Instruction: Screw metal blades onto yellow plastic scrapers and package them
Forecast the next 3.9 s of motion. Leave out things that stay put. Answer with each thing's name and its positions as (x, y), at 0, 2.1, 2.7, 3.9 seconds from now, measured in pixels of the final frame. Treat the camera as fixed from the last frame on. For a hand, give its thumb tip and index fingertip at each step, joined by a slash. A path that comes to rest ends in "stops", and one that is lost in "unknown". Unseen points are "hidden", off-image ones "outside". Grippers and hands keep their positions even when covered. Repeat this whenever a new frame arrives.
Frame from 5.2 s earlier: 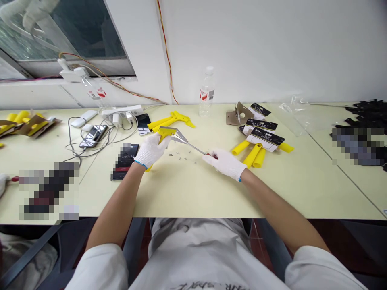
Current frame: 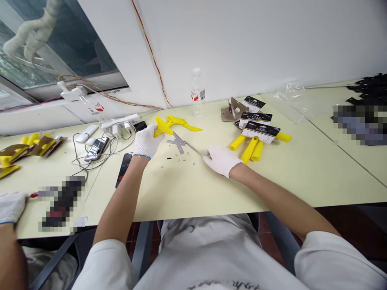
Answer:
yellow plastic scraper: (239, 140) (211, 125) (200, 138) (184, 149)
black and white cardboard sleeve: (255, 118) (214, 109) (199, 123) (179, 140)
left hand: (162, 136)/(159, 127) (187, 116)/(189, 115) unknown
right hand: (205, 158)/(210, 158) (212, 144)/(205, 155) (202, 162)/(192, 162) (198, 149)/(196, 139)

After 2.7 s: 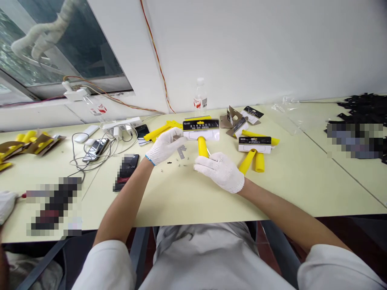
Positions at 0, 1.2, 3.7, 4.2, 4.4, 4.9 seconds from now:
red-handled screwdriver: (211, 158) (211, 158) (206, 155) (201, 158) (201, 158) (206, 162)
yellow plastic scraper: (202, 144) (186, 154) (169, 149) (168, 148) stops
black and white cardboard sleeve: (201, 129) (181, 145) (227, 120) stops
right hand: (203, 167)/(192, 167) (200, 154)/(198, 145) (203, 158)/(209, 165) (202, 159)/(206, 169) (202, 159)/(207, 169) (204, 157)/(208, 172)

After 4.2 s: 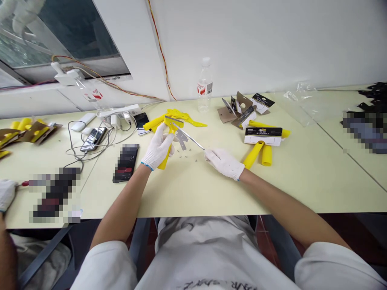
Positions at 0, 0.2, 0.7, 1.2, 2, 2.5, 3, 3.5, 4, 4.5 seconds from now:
right hand: (205, 151)/(209, 161) (204, 151)/(209, 161) (207, 148)/(211, 165) (205, 151)/(215, 161) (206, 154)/(215, 154) (208, 148)/(212, 163) (206, 148)/(214, 161) stops

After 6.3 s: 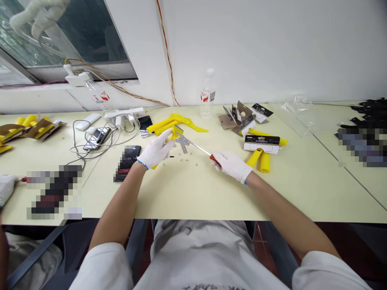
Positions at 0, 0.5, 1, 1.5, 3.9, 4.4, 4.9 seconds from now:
right hand: (210, 151)/(214, 165) (206, 157)/(217, 164) (209, 151)/(213, 167) (206, 153)/(218, 161) (209, 156)/(222, 163) (210, 155)/(221, 164) (207, 156)/(211, 167)

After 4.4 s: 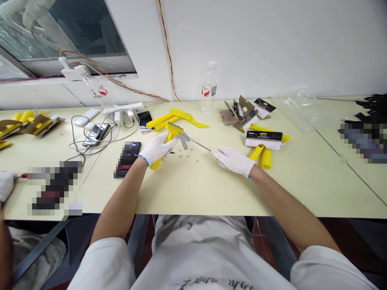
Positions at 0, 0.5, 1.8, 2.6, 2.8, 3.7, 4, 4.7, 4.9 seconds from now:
right hand: (210, 152)/(222, 160) (208, 152)/(211, 163) (206, 156)/(214, 162) (209, 152)/(215, 163) (208, 153)/(215, 162) (209, 151)/(214, 163) (208, 152)/(216, 164) (211, 147)/(215, 164) (208, 152)/(218, 161)

